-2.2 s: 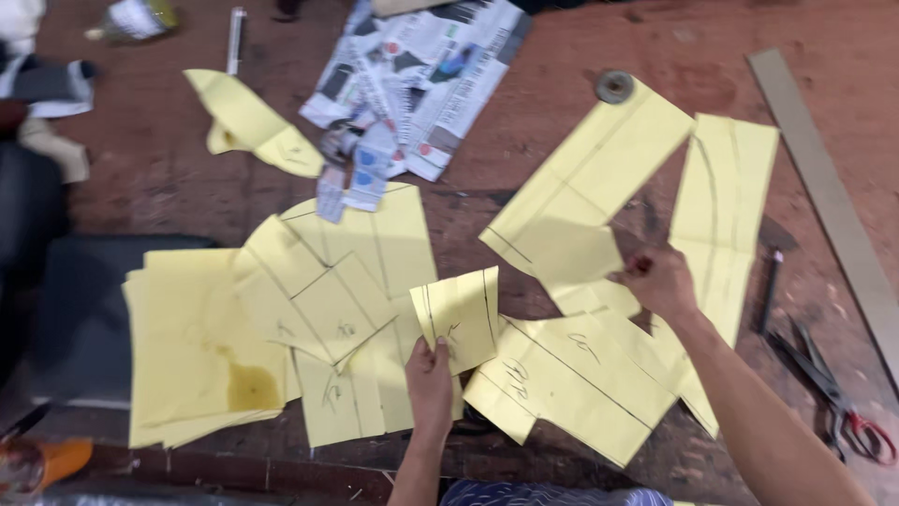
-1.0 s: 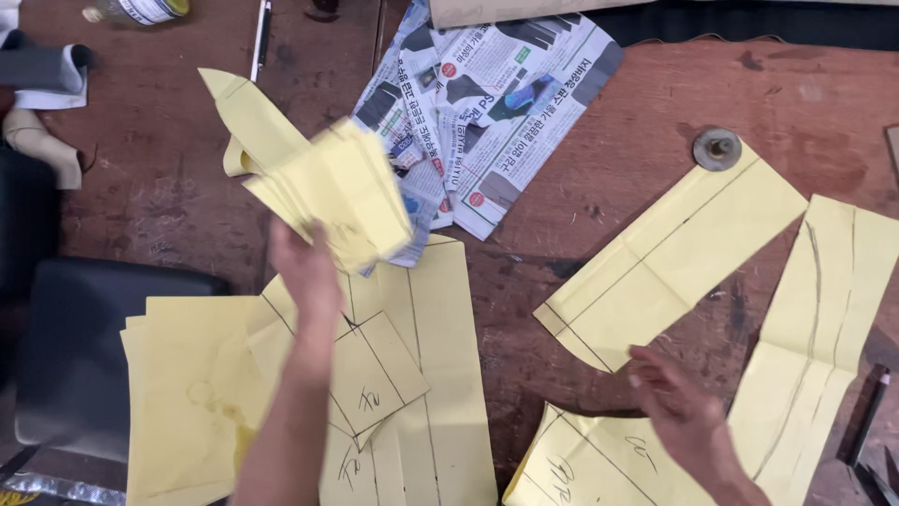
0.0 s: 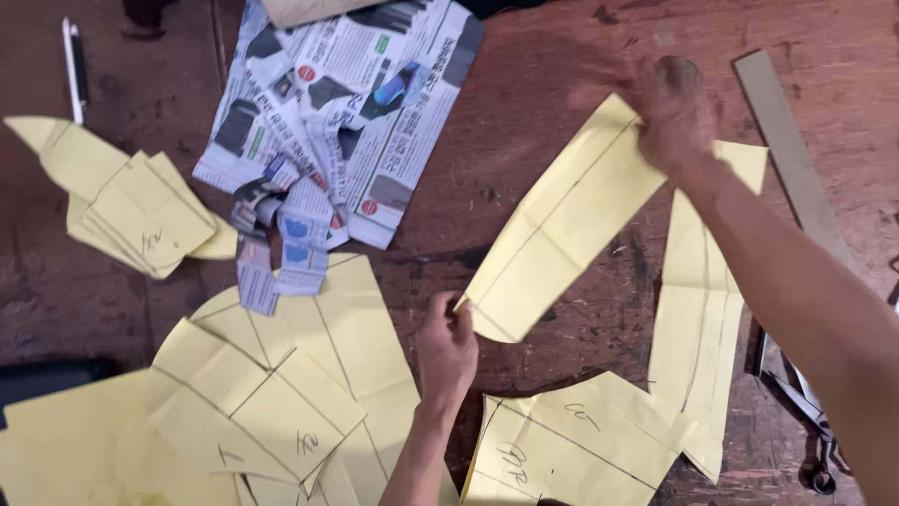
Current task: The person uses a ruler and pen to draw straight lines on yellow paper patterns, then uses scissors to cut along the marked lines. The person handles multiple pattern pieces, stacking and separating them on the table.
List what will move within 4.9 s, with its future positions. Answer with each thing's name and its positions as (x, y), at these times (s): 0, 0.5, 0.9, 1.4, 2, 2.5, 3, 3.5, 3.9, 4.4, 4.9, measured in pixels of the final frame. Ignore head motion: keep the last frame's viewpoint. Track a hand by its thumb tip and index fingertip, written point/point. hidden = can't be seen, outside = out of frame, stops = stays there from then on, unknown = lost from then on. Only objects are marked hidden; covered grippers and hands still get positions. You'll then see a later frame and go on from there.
large yellow pattern with rounded top: (559, 225) (500, 310) (577, 352) (587, 379) (578, 366) (586, 298) (571, 288) (555, 290) stops
round metal weight: (676, 76) (685, 52) stops
black pencil: (760, 346) (760, 346) (760, 346) (760, 346) (760, 346) (760, 346) (760, 346) (638, 381) (644, 382) (586, 396) (582, 392)
left hand: (470, 311)/(468, 304) (375, 296)/(313, 265) (546, 357)/(526, 340) (557, 379)/(553, 368) (526, 354)/(522, 321) (523, 298)/(508, 260) (593, 320)/(579, 255) (566, 253)/(565, 208) (540, 320)/(531, 267) (506, 371)/(456, 325) (511, 371)/(458, 322)
right hand: (634, 127)/(627, 73) (576, 314)/(558, 282) (622, 344)/(588, 336) (582, 373)/(551, 362) (612, 377)/(594, 331) (754, 305)/(787, 280) (743, 313)/(744, 284) (615, 364)/(622, 356) (615, 365)/(606, 349) (565, 384)/(556, 363) (562, 376)/(552, 361)

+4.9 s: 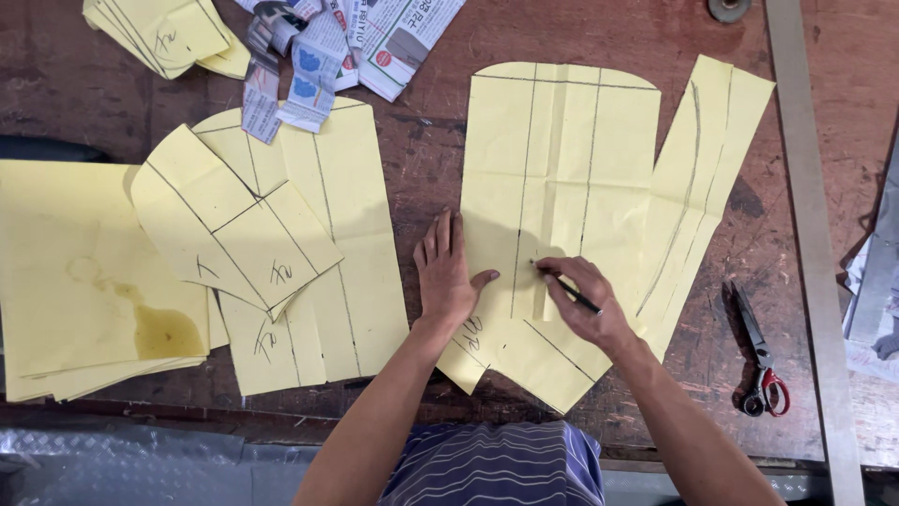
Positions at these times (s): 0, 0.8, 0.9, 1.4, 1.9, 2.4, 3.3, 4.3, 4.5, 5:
large yellow pattern with rounded top: (556, 194) (556, 194) (556, 194) (556, 194) (556, 194) (523, 200) (262, 284) stops
black pencil: (567, 288) (570, 301) (576, 290) (589, 287) (638, 272) (653, 284) (632, 316) (720, 331) (732, 329) (756, 324)
angular yellow pattern with two handwritten labels: (534, 360) (534, 360) (534, 360) (534, 360) (534, 360) (534, 360) (525, 338) (316, 251) stops
long narrow yellow pattern with curved line: (695, 204) (695, 204) (695, 204) (695, 204) (695, 204) (695, 204) (695, 204) (682, 216) (681, 223) (675, 226)
left hand: (496, 276)/(454, 216) (495, 275)/(453, 217) (494, 275)/(452, 217) (498, 272)/(456, 214) (500, 251)/(461, 199) (438, 207)/(423, 192) (464, 302)/(437, 269) (492, 300)/(495, 273) (583, 344)/(632, 313) (594, 349)/(620, 319)
right hand: (548, 279)/(542, 263) (547, 278)/(543, 269) (550, 283)/(546, 272) (573, 273)/(567, 259) (632, 244)/(635, 230) (642, 251)/(647, 229) (598, 304)/(610, 282) (666, 302)/(697, 287) (667, 290)/(703, 286) (673, 280)/(689, 273)

